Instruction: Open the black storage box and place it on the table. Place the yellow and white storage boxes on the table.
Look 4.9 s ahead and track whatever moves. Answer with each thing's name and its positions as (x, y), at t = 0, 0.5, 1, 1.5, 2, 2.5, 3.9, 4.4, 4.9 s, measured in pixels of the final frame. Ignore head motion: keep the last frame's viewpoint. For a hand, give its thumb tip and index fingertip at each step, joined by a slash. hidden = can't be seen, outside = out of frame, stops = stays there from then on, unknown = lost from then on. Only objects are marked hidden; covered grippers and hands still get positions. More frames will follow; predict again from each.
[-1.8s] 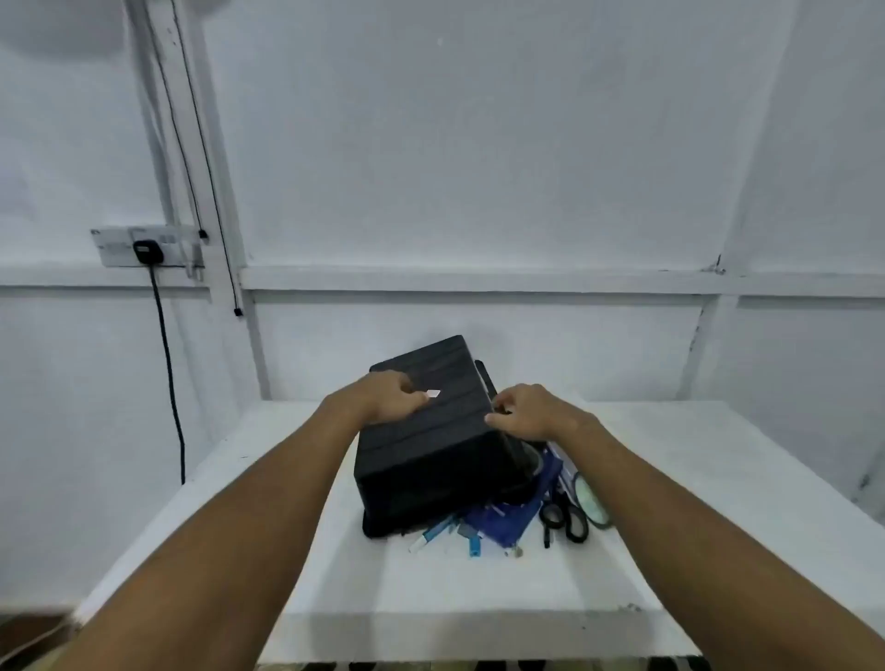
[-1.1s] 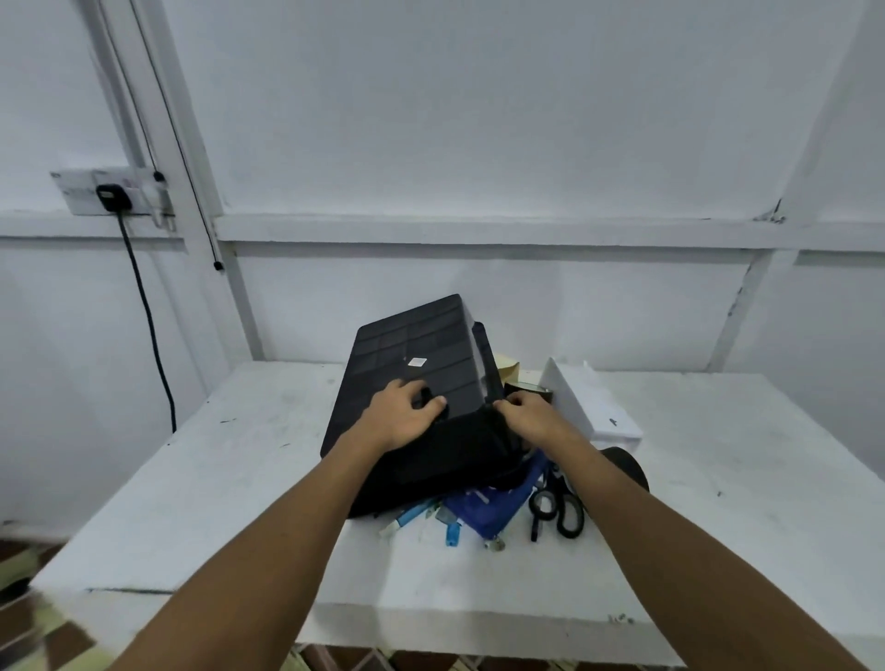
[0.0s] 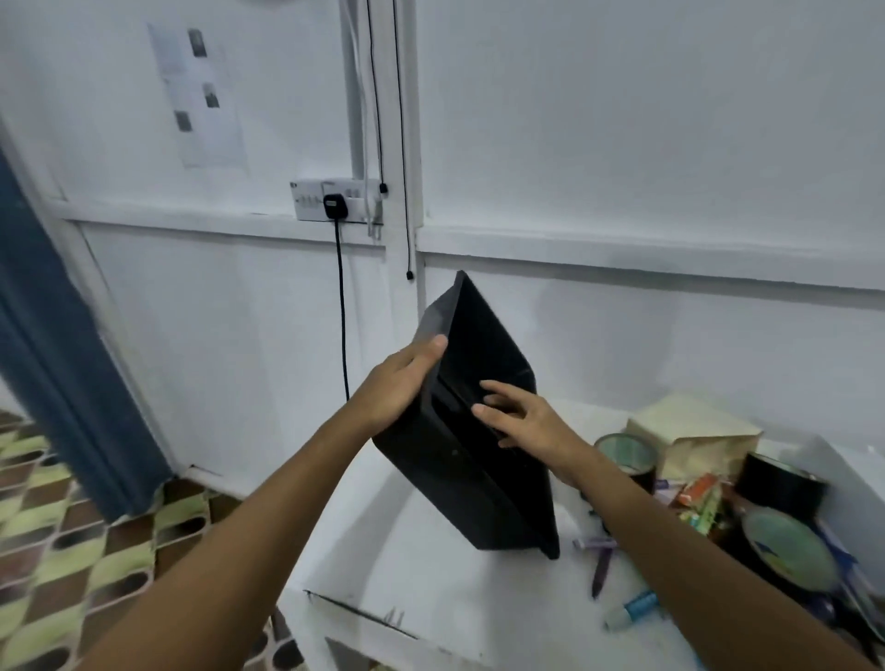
black storage box: (467, 422) (437, 434) (439, 436) (439, 438) (440, 436) (442, 433) (448, 415) stops
yellow storage box: (694, 437) (694, 437) (694, 437) (694, 437) (694, 437) (694, 437) (694, 437) (689, 437) (659, 440)
left hand: (445, 336)/(449, 344) (361, 438)/(379, 413) (366, 448)/(376, 426) (377, 439)/(376, 395) (383, 419)/(403, 421) (405, 401)/(409, 395) (518, 379)/(517, 351) (700, 437)/(681, 391) (657, 446)/(630, 403)
right hand: (475, 407)/(477, 382) (485, 465)/(502, 422) (493, 468)/(516, 428) (487, 475)/(523, 417) (512, 436)/(506, 433) (515, 419)/(505, 412) (577, 397)/(578, 376) (744, 434)/(742, 405) (708, 433)/(699, 405)

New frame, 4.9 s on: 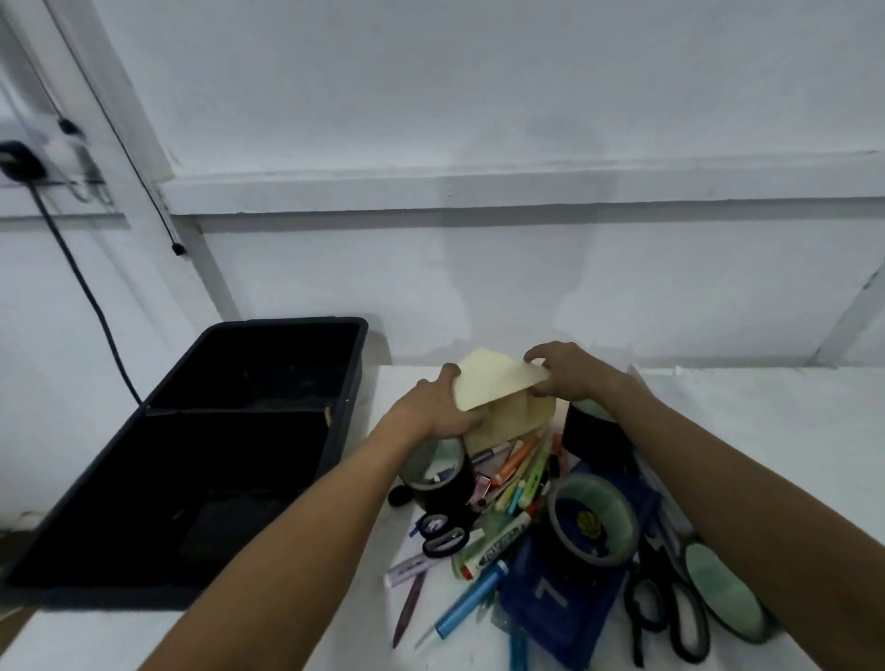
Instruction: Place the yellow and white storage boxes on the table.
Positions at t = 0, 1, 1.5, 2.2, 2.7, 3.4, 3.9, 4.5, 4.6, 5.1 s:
yellow storage box: (501, 396) (433, 360) (420, 370) stops
white storage box: (674, 439) (674, 439) (674, 439) (674, 439) (712, 459) (631, 330) (512, 325) (511, 347) stops
left hand: (480, 417)/(455, 369) (418, 388)/(409, 351) (395, 395)/(398, 361) (611, 367)/(627, 325) (680, 436)/(713, 416) (606, 292)/(622, 307) (504, 342)/(498, 282) (495, 352)/(484, 303) (498, 353)/(481, 305) (477, 496)/(461, 467)
right hand: (532, 389)/(525, 357) (450, 385)/(463, 344) (436, 395)/(449, 352) (674, 386)/(683, 345) (783, 467)/(771, 473) (679, 299)/(674, 284) (534, 323)/(537, 274) (531, 336)/(536, 295) (528, 343)/(538, 304) (597, 449)/(594, 403)

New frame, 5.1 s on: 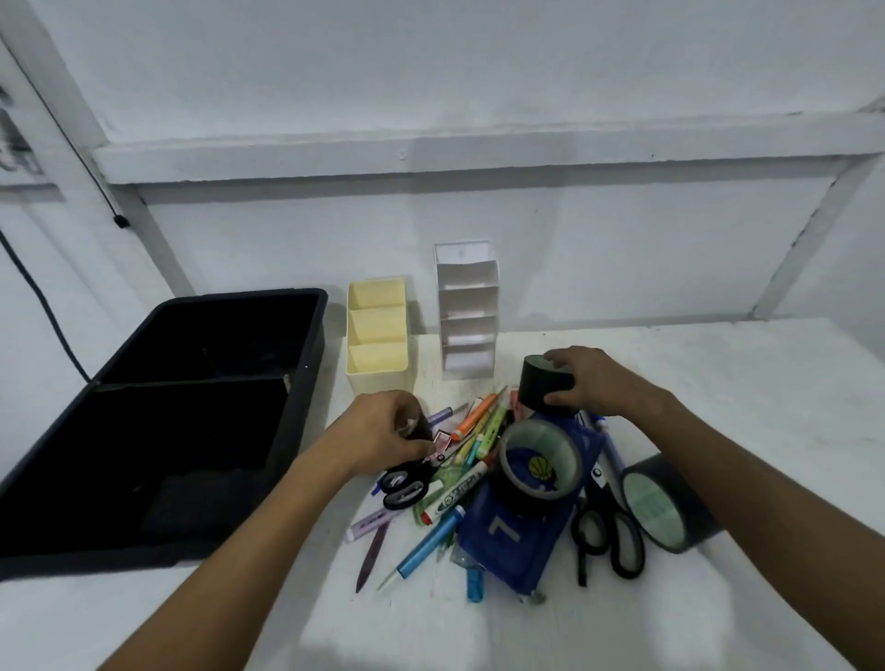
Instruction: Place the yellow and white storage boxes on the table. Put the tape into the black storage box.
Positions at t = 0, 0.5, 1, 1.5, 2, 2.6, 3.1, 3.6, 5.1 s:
black tape roll: (411, 426) (403, 415) (212, 305) (197, 328) (224, 343) (212, 339) stops
black tape roll: (548, 383) (526, 367) (278, 309) (231, 317) (258, 338) (246, 336) stops
black tape roll: (538, 465) (538, 465) (538, 465) (538, 465) (538, 465) (538, 465) (538, 465) (546, 460) (182, 336)
black tape roll: (669, 504) (669, 504) (669, 504) (669, 504) (669, 504) (669, 504) (669, 504) (676, 509) (226, 328)
left hand: (433, 447)/(418, 422) (399, 425)/(389, 427) (195, 321)/(181, 322) (170, 343)/(172, 338) (197, 354)/(200, 343) (203, 340)/(206, 325) (466, 389)/(472, 362) (558, 514)/(550, 487) (154, 341)/(161, 338)
right hand: (546, 399)/(544, 358) (533, 388)/(522, 368) (281, 331)/(280, 321) (227, 340)/(223, 317) (245, 361)/(242, 342) (232, 349)/(237, 319) (537, 406)/(535, 383) (655, 503)/(669, 460) (246, 347)/(231, 320)

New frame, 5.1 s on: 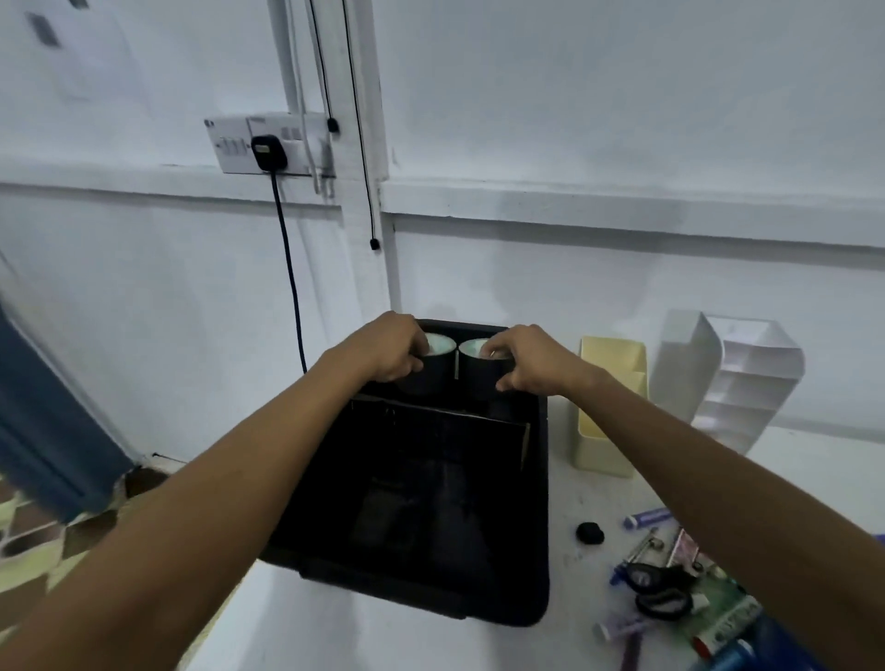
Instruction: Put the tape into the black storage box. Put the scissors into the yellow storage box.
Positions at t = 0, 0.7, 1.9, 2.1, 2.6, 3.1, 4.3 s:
black tape roll: (430, 362) (439, 384) (433, 393) stops
black tape roll: (483, 367) (486, 396) (500, 402) stops
small black scissors: (662, 588) (662, 588) (662, 588) (662, 588) (662, 588) (662, 598) (663, 550)
blue pencil case: outside outside outside outside outside (859, 621) (835, 607)
left hand: (417, 365)/(419, 363) (428, 400)/(432, 391) (496, 385)/(490, 376) (594, 413)/(587, 400) (725, 553)/(710, 528) (724, 587)/(699, 559) (685, 583)/(658, 541)
right hand: (499, 389)/(484, 358) (518, 407)/(495, 399) (540, 407)/(535, 395) (631, 438)/(621, 426) (814, 598)/(794, 567) (807, 591)/(792, 550) outside

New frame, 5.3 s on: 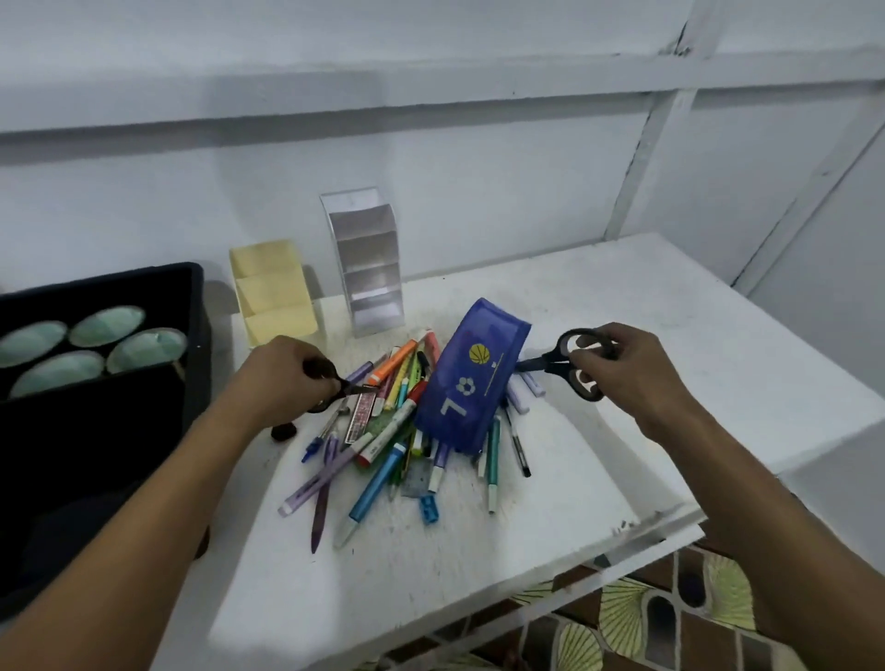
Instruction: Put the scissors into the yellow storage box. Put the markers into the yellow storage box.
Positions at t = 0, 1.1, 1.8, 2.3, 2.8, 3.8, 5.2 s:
small black scissors: (333, 385) (225, 220) (251, 258) stops
large black scissors: (567, 362) (264, 197) (280, 239) (290, 242) (297, 241) stops
blue pencil case: (473, 375) (473, 375) (473, 375) (473, 375) (473, 375) (502, 356) (588, 368)
marker with black cap: (514, 398) (514, 398) hidden hidden hidden hidden (500, 377)
left hand: (338, 381)/(329, 377) (206, 205)/(203, 211) (243, 240)/(243, 250) (234, 256)/(241, 255) (313, 401)/(313, 386) (474, 352)/(468, 340) (502, 391)/(523, 381)
right hand: (574, 351)/(576, 351) (262, 170)/(269, 181) (268, 229)/(276, 242) (298, 234)/(292, 226) (355, 391)/(340, 382) (518, 362)/(526, 345) (521, 390)/(528, 377)

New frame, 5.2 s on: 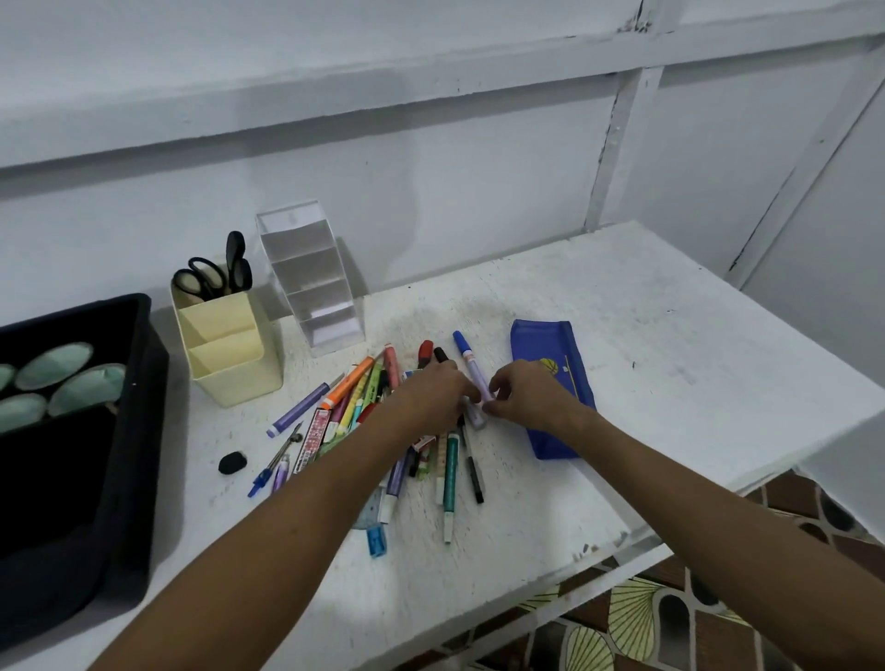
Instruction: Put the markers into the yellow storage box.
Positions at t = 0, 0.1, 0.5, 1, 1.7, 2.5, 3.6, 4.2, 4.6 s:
marker with blue cap: (472, 364) (472, 364) (469, 333) (218, 270) (190, 319) (188, 333) stops
marker with black cap: (460, 389) (460, 386) (430, 340) (146, 255) (173, 318) (172, 337) stops
marker with red cap: (327, 456) (327, 456) (327, 456) (327, 456) (327, 456) (327, 456) (297, 421) (294, 393) (325, 406)
left hand: (459, 405)/(484, 392) (455, 408)/(479, 393) (437, 343)/(437, 342) (132, 216)/(133, 218) (171, 318)/(167, 314) (210, 364)/(207, 344) (292, 431)/(288, 437) (291, 406)/(288, 409) (317, 421)/(307, 415)
right hand: (480, 403)/(489, 388) (484, 399)/(492, 385) (487, 328)/(481, 319) (238, 253)/(227, 256) (210, 315)/(204, 306) (260, 356)/(251, 335) (414, 395)/(417, 391) (403, 424)/(412, 405) (413, 405)/(428, 388)

